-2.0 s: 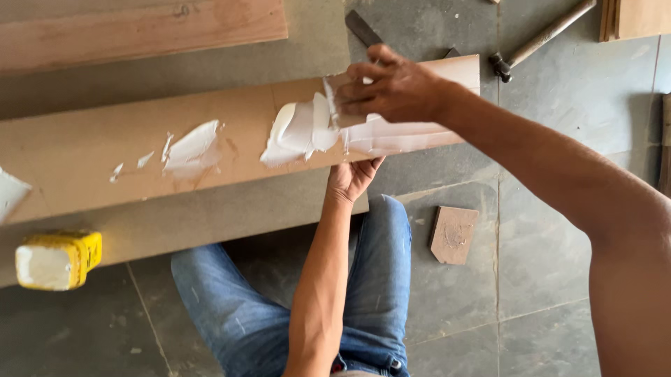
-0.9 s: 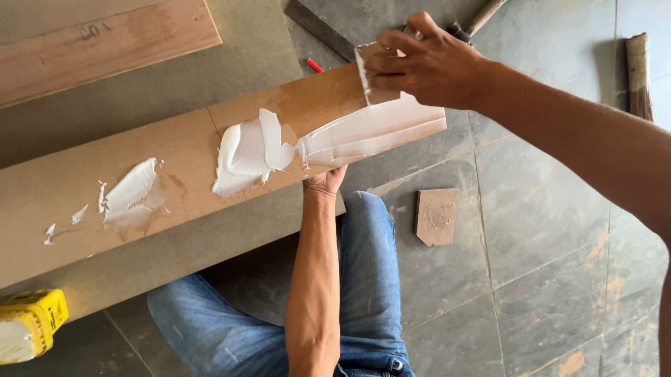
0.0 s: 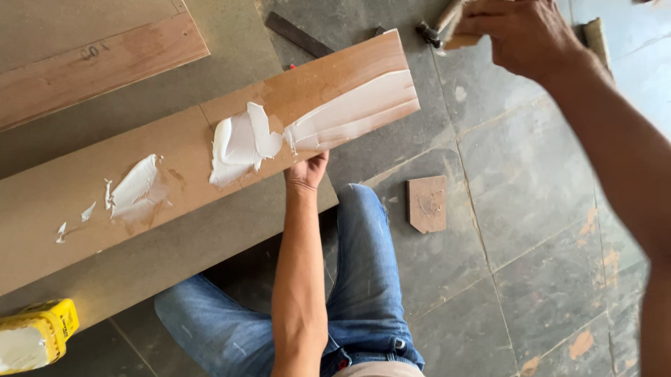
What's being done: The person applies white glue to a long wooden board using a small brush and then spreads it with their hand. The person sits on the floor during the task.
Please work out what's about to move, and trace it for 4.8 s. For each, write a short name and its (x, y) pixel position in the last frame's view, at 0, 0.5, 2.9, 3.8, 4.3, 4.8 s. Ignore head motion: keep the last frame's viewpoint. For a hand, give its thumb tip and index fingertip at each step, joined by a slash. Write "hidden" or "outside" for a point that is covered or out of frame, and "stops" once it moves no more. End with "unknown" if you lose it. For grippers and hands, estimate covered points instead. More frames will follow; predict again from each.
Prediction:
small flat glue scraper card: (455, 29) (307, 96) (424, 40) (288, 110) (324, 119) (274, 132)
left hand: (286, 133)/(300, 125) (232, 206)/(259, 189) (288, 187)/(281, 194) (261, 154)/(284, 140) stops
right hand: (495, 26)/(460, 31) (326, 104)/(314, 93) (451, 36)/(452, 27) (306, 115)/(292, 109) (346, 118)/(328, 119) (289, 142)/(276, 145)

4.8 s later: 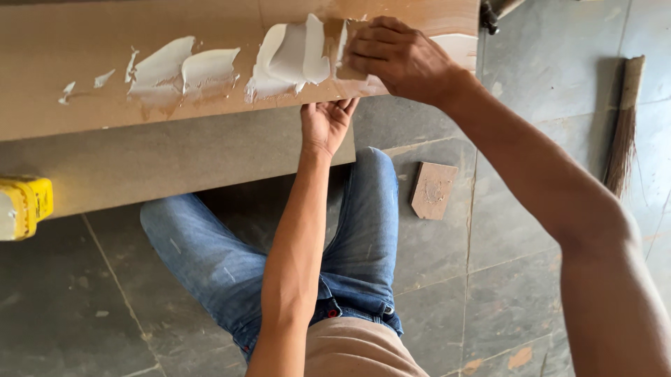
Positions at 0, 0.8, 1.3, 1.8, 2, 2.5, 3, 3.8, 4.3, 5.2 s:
small flat glue scraper card: (354, 49) (397, 63) (465, 50) (521, 62) (544, 31) (318, 54) (286, 52) (464, 97) (480, 84) (461, 103)
left hand: (312, 85)/(337, 77) (303, 89)/(321, 80) (306, 85)/(320, 78) (296, 88)/(320, 77) (308, 86)/(334, 81) (246, 132)/(273, 125) (229, 131)/(257, 117) (379, 93)/(401, 87) (377, 82)/(395, 80) (309, 138)/(332, 124)
right hand: (364, 65)/(351, 64) (409, 79)/(384, 76) (469, 66)/(448, 69) (534, 71)/(509, 72) (554, 53)/(547, 33) (337, 64)/(325, 44) (293, 74)/(283, 47) (452, 104)/(436, 100) (469, 96)/(455, 92) (463, 112)/(457, 101)

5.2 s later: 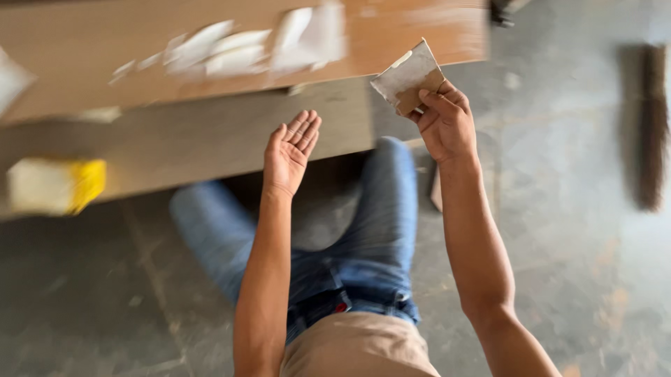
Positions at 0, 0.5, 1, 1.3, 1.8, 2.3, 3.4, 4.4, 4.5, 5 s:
small flat glue scraper card: (409, 79) outside outside outside outside stops
left hand: (281, 123)/(307, 111) (65, 145)/(101, 120) outside/(0, 131) outside/(3, 143) (74, 146)/(92, 133) (254, 109)/(226, 83) (259, 130)/(209, 79) (239, 117)/(192, 66) (237, 119)/(189, 69) (260, 114)/(251, 81)
right hand: (426, 94)/(419, 83) (99, 24)/outside (65, 48)/(22, 21) outside (98, 97)/(94, 85) (253, 38)/outside (421, 41)/(424, 7) (316, 45)/outside (261, 31)/outside (309, 23)/outside

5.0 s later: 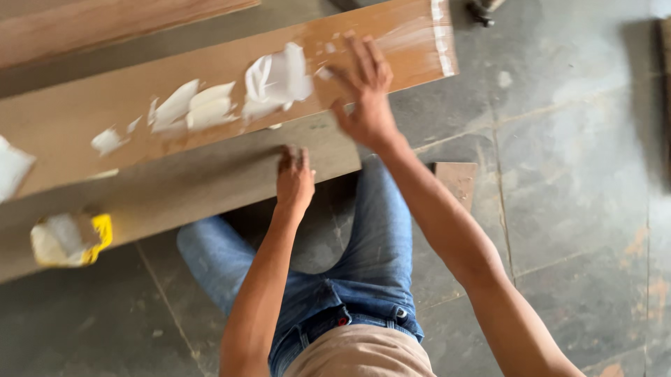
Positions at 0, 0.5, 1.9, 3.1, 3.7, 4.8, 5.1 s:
left hand: (313, 173)/(298, 147) (331, 166)/(330, 138) (321, 166)/(318, 139) (317, 168)/(319, 140) (318, 168)/(319, 141) stops
right hand: (343, 99)/(328, 67) (414, 47)/(413, 10) (260, 118)/(258, 60) (394, 70)/(404, 30) (395, 110)/(408, 74) (367, 34)/outside (366, 36)/outside

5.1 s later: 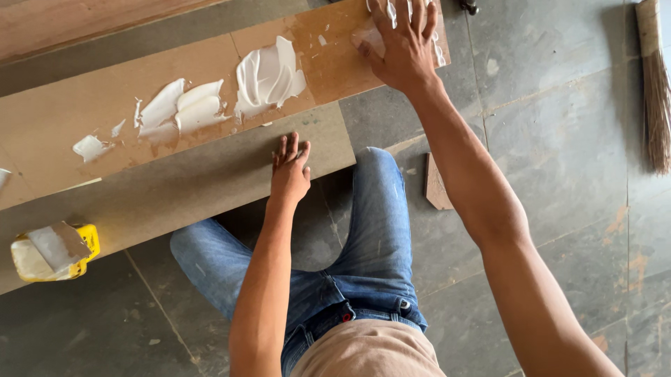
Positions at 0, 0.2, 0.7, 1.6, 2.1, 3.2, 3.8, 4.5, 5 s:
left hand: (308, 168)/(308, 142) (308, 168)/(307, 141) (312, 167)/(311, 142) (312, 166)/(310, 139) (309, 166)/(309, 139) (264, 175)/(242, 156) (267, 180)/(250, 148) (250, 171)/(234, 139) (298, 172)/(285, 149)
right hand: (360, 44)/outside (367, 68)/(377, 19) (303, 124)/(303, 62) (375, 80)/(395, 35) (373, 117)/(391, 73) (316, 96)/(323, 47) (342, 67)/(352, 21) (346, 126)/(356, 86) (293, 158)/(308, 115)

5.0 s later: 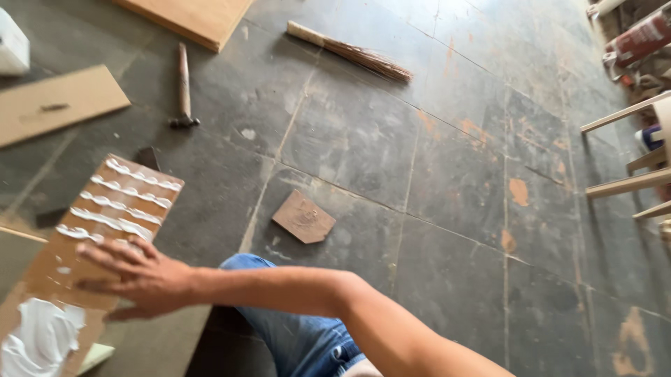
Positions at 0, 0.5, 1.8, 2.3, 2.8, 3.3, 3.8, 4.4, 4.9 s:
left hand: (174, 304)/(145, 305) (173, 315)/(133, 311) (178, 319)/(132, 324) (177, 321)/(131, 327) (176, 321)/(130, 327) (178, 321)/(131, 329) (176, 322)/(135, 325) (172, 322)/(131, 322) (171, 323)/(127, 325)
right hand: (113, 320)/(80, 285) (104, 305)/(52, 274) (60, 229)/(21, 195) (81, 239)/(35, 205) (96, 293)/(38, 267) (102, 292)/(49, 252) (102, 342)/(45, 316) (55, 299)/(1, 263) (112, 246)/(63, 201)

